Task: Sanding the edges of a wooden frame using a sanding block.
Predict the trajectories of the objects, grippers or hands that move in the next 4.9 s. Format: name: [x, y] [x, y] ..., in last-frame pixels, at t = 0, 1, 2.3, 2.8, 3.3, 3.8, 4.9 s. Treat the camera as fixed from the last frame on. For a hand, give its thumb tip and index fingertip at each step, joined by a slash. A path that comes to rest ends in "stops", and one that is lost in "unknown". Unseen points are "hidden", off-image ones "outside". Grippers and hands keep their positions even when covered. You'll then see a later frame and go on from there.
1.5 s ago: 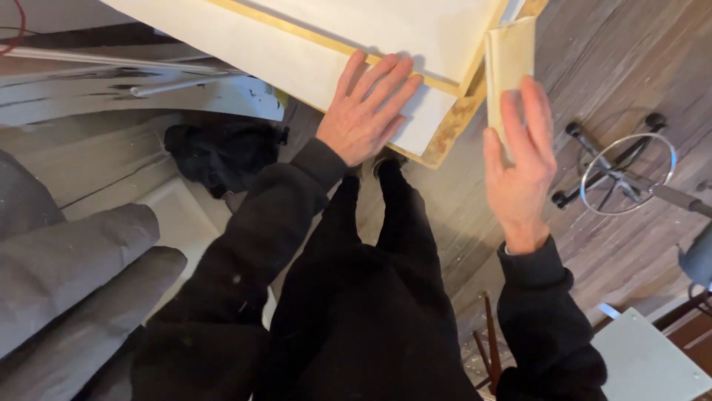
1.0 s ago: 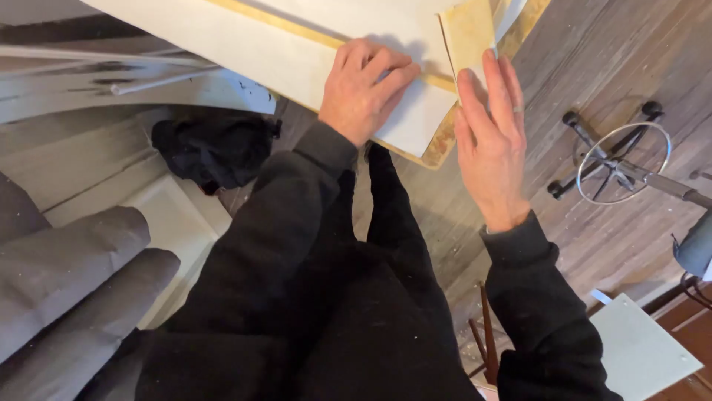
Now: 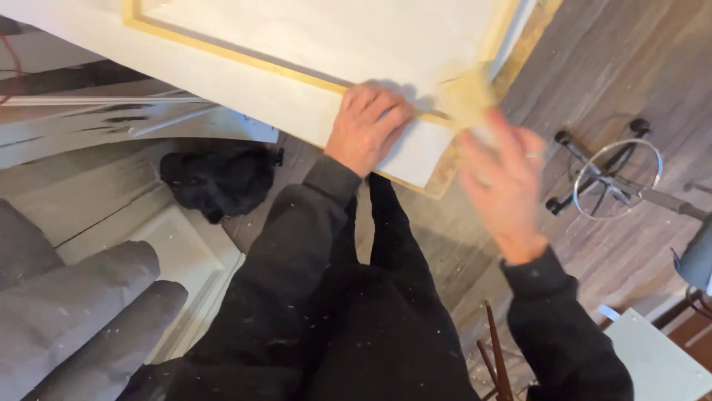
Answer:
sandpaper-wrapped sanding block: [487, 136] [468, 111] [481, 126] [456, 137] [467, 113] [484, 114] [484, 139]
left hand: [408, 119]/[410, 111] [407, 115]/[401, 110] [410, 111]/[398, 111] [405, 113]/[402, 108] [402, 124]/[398, 120] [407, 117]/[396, 118] [408, 111]/[401, 111]
right hand: [467, 157]/[463, 130] [448, 142]/[441, 114] [460, 140]/[454, 120] [451, 153]/[442, 124] [446, 150]/[444, 121] [453, 133]/[453, 110] [462, 145]/[456, 124]

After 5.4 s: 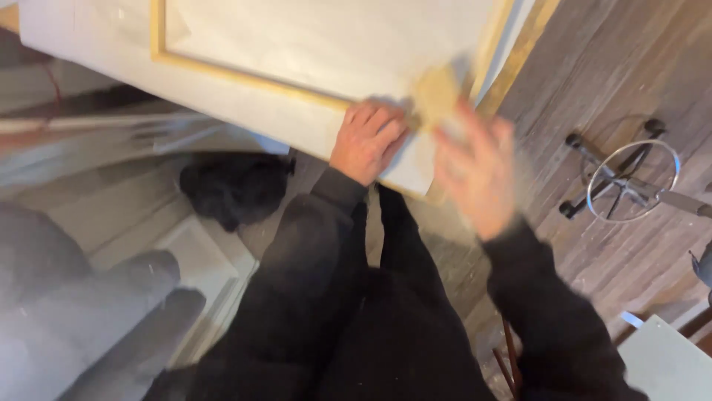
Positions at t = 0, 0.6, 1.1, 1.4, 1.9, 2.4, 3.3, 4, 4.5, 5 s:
sandpaper-wrapped sanding block: [456, 138] [455, 130] [491, 115] [489, 119] [479, 135] [450, 145] [451, 152] [480, 139] [451, 151] [467, 122]
right hand: [444, 154]/[437, 132] [439, 147]/[435, 126] [463, 138]/[459, 112] [461, 133]/[458, 108] [459, 140]/[455, 121] [440, 149]/[434, 128] [442, 158]/[435, 135] [459, 144]/[452, 125] [441, 156]/[433, 136] [444, 137]/[440, 115]

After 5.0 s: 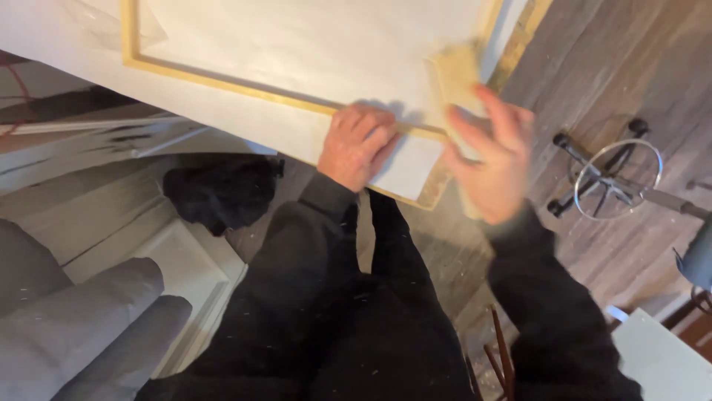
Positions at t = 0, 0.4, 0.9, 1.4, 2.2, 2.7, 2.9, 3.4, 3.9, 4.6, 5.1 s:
sandpaper-wrapped sanding block: [469, 127] [451, 152] [468, 133] [487, 134] [465, 141] [449, 132] [475, 116] [471, 143] [442, 143] [479, 142] [455, 151]
left hand: [402, 127]/[399, 127] [402, 126]/[399, 123] [399, 132]/[396, 130] [400, 128]/[398, 126] [401, 114]/[398, 111] [400, 116]/[398, 114] [400, 117]/[397, 115] [398, 119]/[395, 116] [397, 123]/[394, 121] [398, 120]/[394, 117] [395, 112]/[392, 110]
right hand: [446, 142]/[443, 120] [442, 158]/[436, 137] [446, 149]/[440, 130] [462, 145]/[457, 127] [447, 142]/[441, 126] [441, 138]/[433, 120] [450, 129]/[445, 111] [454, 146]/[448, 128] [434, 148]/[425, 131] [455, 146]/[448, 130] [446, 158]/[438, 141]

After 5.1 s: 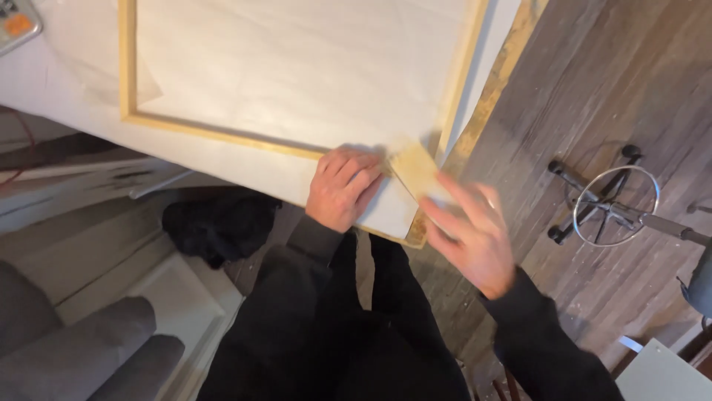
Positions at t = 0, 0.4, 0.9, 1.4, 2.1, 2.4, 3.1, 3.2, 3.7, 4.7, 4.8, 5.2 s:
sandpaper-wrapped sanding block: [442, 205] [529, 253] [507, 257] [503, 206] [477, 192] [484, 189] [473, 173] [478, 178] [472, 178] [484, 189] [471, 187] [488, 191]
left hand: [385, 167]/[382, 165] [388, 194]/[393, 178] [429, 199]/[439, 155] [415, 212]/[400, 166] [423, 211]/[402, 170] [423, 208]/[403, 167] [414, 200]/[398, 161] [415, 201]/[398, 162] [413, 202]/[397, 165] stops
right hand: [435, 210]/[425, 197] [519, 262]/[536, 235] [497, 266]/[510, 241] [486, 227]/[492, 205] [465, 199]/[462, 184] [468, 197]/[465, 184] [465, 188]/[455, 167] [463, 189]/[452, 168] [465, 192]/[454, 171] [468, 198]/[457, 177] [464, 202]/[455, 181] [472, 198]/[463, 180]

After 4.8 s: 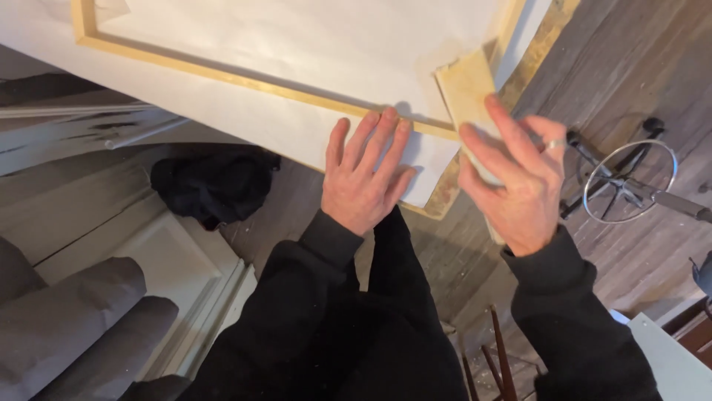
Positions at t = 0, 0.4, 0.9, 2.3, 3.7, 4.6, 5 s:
sandpaper-wrapped sanding block: [482, 143] [500, 148] [476, 150] [494, 143] [485, 131] [584, 254] [548, 260]
left hand: [413, 168]/[405, 126] [412, 165]/[405, 121] [415, 167]/[408, 125] [410, 162]/[404, 119] [407, 162]/[400, 120] [397, 185]/[394, 143] [439, 179]/[456, 127]
right hand: [473, 160]/[464, 134] [481, 156]/[473, 134] [465, 164]/[456, 141] [474, 155]/[468, 136] [468, 157]/[459, 136] [565, 264]/[570, 258] [532, 279]/[543, 253]

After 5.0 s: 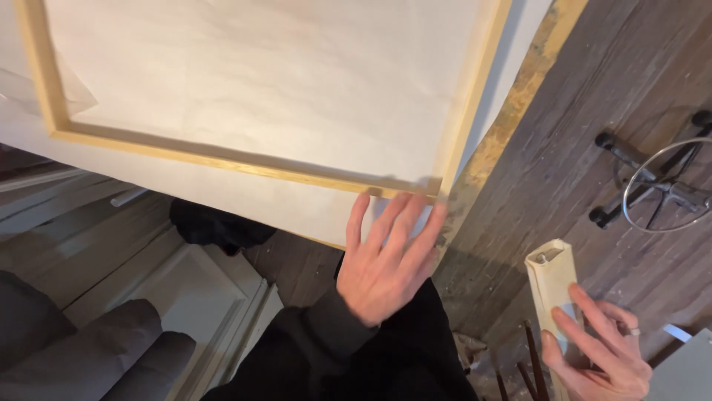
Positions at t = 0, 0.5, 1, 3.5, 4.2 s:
sandpaper-wrapped sanding block: [565, 321] [569, 338] [632, 311] hidden [521, 286]
light wooden rectangular frame: [261, 80] [272, 37] [334, 101] [364, 73] [350, 163]
left hand: [432, 246]/[441, 203] [489, 100]/[449, 34] [465, 231]/[470, 211] outside [390, 243]/[398, 240]
right hand: [548, 339]/[559, 315] [549, 353]/[567, 332] [616, 340]/[650, 304] unknown

